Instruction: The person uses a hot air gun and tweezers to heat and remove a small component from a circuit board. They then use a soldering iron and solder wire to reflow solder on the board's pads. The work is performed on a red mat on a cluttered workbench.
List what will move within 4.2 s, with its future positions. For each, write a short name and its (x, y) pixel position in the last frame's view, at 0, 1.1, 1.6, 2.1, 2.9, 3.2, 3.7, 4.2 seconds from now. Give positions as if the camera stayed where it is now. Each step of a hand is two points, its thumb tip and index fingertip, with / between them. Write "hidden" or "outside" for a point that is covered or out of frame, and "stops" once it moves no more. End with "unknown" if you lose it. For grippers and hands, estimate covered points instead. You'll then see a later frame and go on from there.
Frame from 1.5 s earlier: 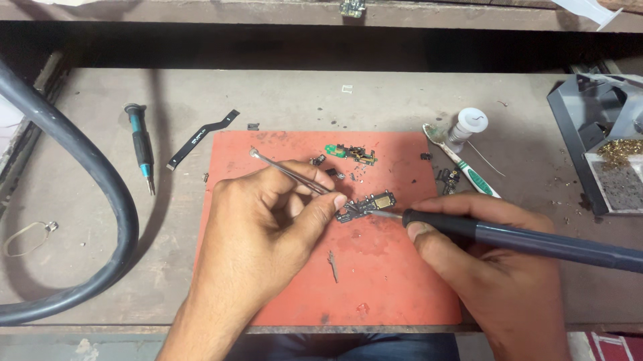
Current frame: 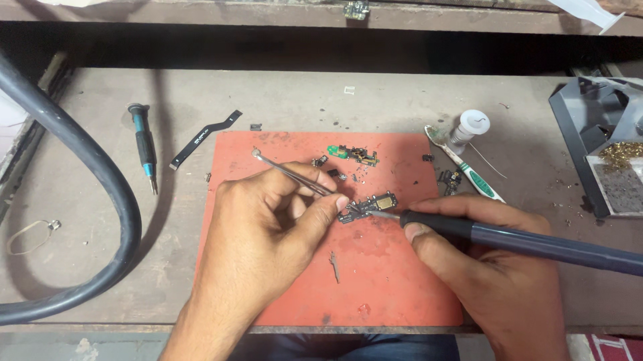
soldering iron with dark blue handle: (501, 237) (501, 236) (503, 236) (502, 234) (500, 235) (492, 243) (485, 248) (484, 249)
left hand: (334, 202)/(331, 194) (335, 200)/(332, 192) (332, 200)/(330, 192) (325, 199)/(320, 190) (325, 196)/(320, 194) (325, 196)/(315, 195) (324, 195)/(310, 201) (322, 196)/(306, 207)
right hand: (416, 232)/(415, 216) (418, 236)/(417, 219) (418, 229)/(419, 211) (419, 227)/(418, 211) (416, 226)/(415, 210) (406, 240)/(404, 214) (398, 241)/(395, 219) (397, 241)/(393, 219)

